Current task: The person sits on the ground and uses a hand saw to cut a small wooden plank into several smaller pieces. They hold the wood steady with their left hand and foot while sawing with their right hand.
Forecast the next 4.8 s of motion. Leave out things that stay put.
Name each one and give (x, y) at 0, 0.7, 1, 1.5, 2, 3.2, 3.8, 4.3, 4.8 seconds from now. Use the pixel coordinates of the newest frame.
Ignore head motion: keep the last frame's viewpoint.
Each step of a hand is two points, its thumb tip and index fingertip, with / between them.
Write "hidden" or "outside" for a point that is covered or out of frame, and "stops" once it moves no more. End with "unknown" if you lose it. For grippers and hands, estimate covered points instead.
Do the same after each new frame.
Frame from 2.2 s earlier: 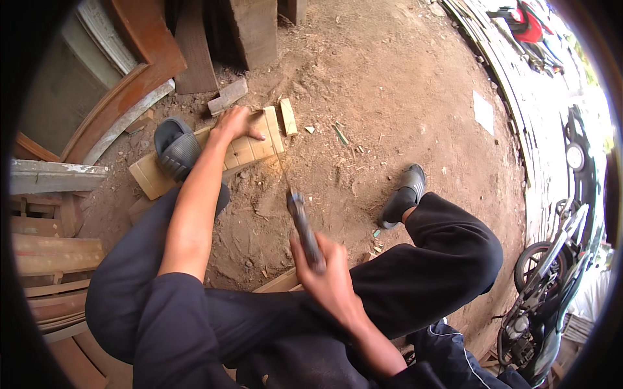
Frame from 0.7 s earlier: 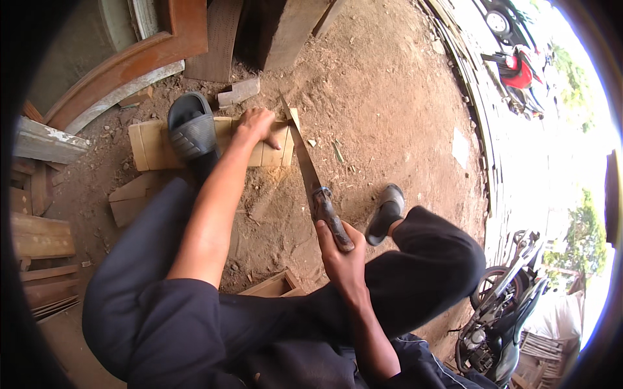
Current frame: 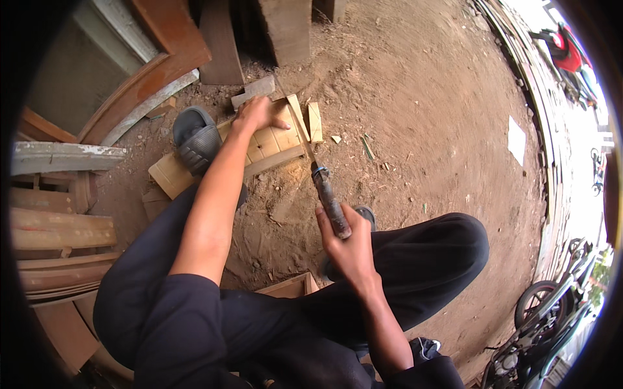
hand saw: (315, 164) (319, 172) (330, 207) (321, 184) (382, 201) (332, 221) (331, 206) (329, 198) (352, 208)
left hand: (289, 130)/(266, 108) (292, 131)/(268, 110) (293, 134)/(271, 110) (298, 141)/(277, 119) (294, 141)/(274, 116) (288, 133)/(268, 116) (285, 129)/(269, 112) (292, 136)/(276, 121) (296, 132)/(274, 119)
right hand: (322, 210)/(332, 224) (325, 219)/(332, 230) (333, 250)/(340, 262) (325, 232)/(334, 248) (369, 270)/(378, 285) (340, 276)/(351, 289) (342, 259)/(353, 274) (330, 248)/(341, 263) (354, 259)/(361, 274)

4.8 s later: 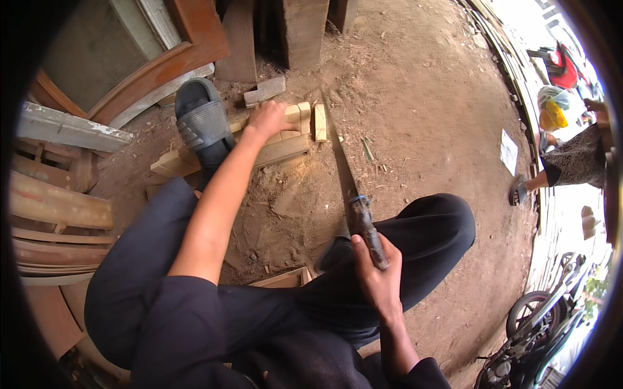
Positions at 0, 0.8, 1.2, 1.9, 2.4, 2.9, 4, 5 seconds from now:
hand saw: (352, 191) (317, 151) (316, 157) (313, 156) (314, 163) (314, 171) (312, 141) (309, 152)
left hand: (300, 129)/(280, 116) (282, 155)/(270, 114) (284, 153)/(270, 115) (283, 155)/(283, 112) (286, 155)/(279, 106) (285, 155)/(278, 107) (287, 144)/(278, 99) (278, 140)/(269, 95)
right hand: (354, 238)/(360, 255) (320, 187)/(329, 208) (317, 189)/(324, 205) (316, 187)/(323, 204) (316, 204)/(317, 211) (316, 210)/(317, 214) (316, 181)/(316, 184) (316, 191)/(318, 194)

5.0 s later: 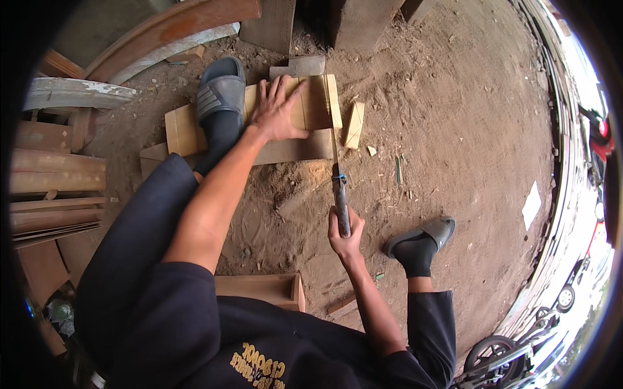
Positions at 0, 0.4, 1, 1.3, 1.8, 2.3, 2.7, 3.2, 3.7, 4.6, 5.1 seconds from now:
hand saw: (336, 163) (339, 159) (332, 152) (334, 180) (336, 183) (312, 168) (311, 162) (312, 174) (317, 156) (319, 166) (319, 194)
pale wooden plank with saw cuts: (252, 113) (253, 113) (253, 111) (257, 117) (256, 119) (236, 125) (234, 126) (233, 135) (239, 129) (234, 134) (239, 132)
left hand: (302, 134)/(304, 77) (302, 138)/(302, 81) (301, 137)/(310, 84) (306, 147)/(318, 92) (305, 148)/(319, 92) (287, 147)/(294, 91) (294, 96)/(280, 81) (291, 112)/(272, 101) (293, 107)/(280, 91) (297, 112)/(279, 98) (298, 108)/(280, 94)
right hand: (332, 211)/(333, 215) (337, 210)/(336, 217) (324, 200)/(326, 206) (322, 227)/(323, 235) (324, 228)/(328, 238) (303, 220)/(309, 227) (302, 216)/(306, 226) (307, 233)/(311, 244) (310, 210)/(311, 214) (316, 222)/(317, 226) (314, 258)/(316, 263)

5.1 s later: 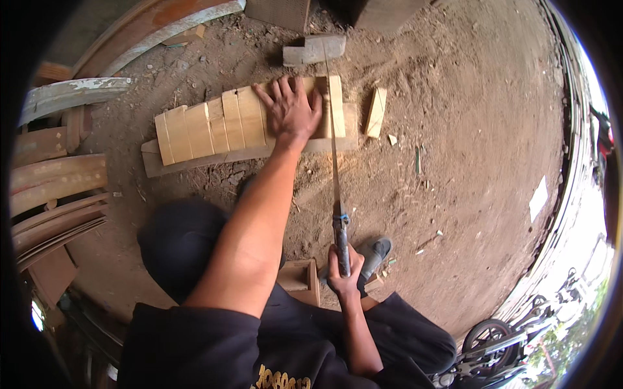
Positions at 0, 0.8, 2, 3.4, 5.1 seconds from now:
hand saw: (337, 185) (335, 145) (339, 179) (336, 178) (330, 175)
pale wooden plank with saw cuts: (248, 119) (249, 118) (246, 117) (244, 113) (244, 135)
left hand: (314, 92)/(293, 76) (312, 96)/(292, 77) (312, 89)/(292, 77) (309, 143)/(310, 73) unknown
right hand: (332, 251)/(334, 255) (328, 200)/(328, 205) (334, 245)/(335, 251) (328, 229)/(329, 232) (315, 228)/(323, 231)

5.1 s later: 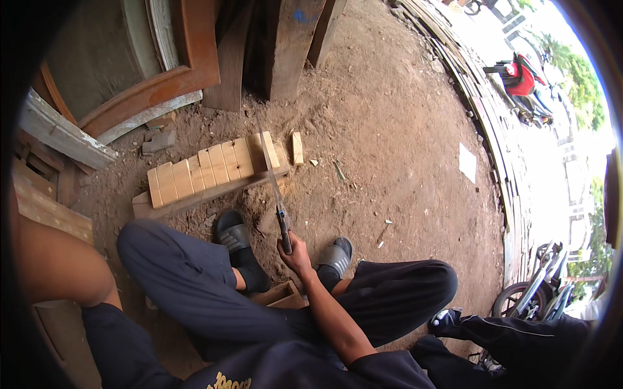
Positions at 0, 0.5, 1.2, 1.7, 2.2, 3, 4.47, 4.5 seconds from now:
hand saw: (277, 194) (275, 194) (273, 195) (274, 199) (275, 198) (286, 200) stops
right hand: (279, 241)/(286, 243) (277, 240)/(285, 243) (276, 242)/(283, 244) (276, 243)/(282, 245) (276, 243)/(282, 245) (284, 239)/(290, 246) (294, 243)/(296, 247) (294, 241)/(295, 245)

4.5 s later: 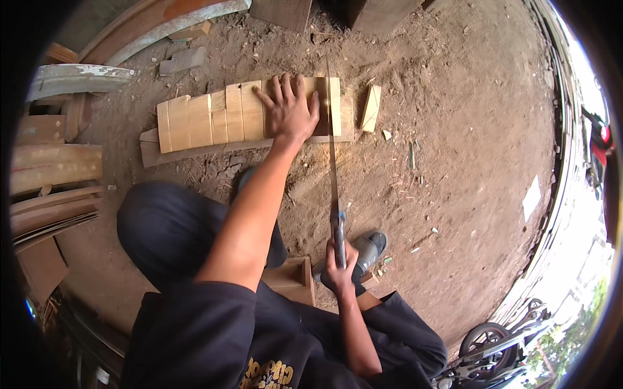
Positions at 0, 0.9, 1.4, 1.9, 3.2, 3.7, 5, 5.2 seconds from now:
hand saw: (334, 183) (334, 166) (334, 149) (334, 180) (333, 148) (334, 163) (343, 196) (346, 195)
right hand: (328, 234)/(328, 239) (333, 223)/(333, 227) (329, 207)/(330, 214) (330, 244)/(331, 246) (329, 203)/(330, 210) (332, 222)/(333, 228) (337, 262)/(338, 271) (344, 264)/(345, 276)

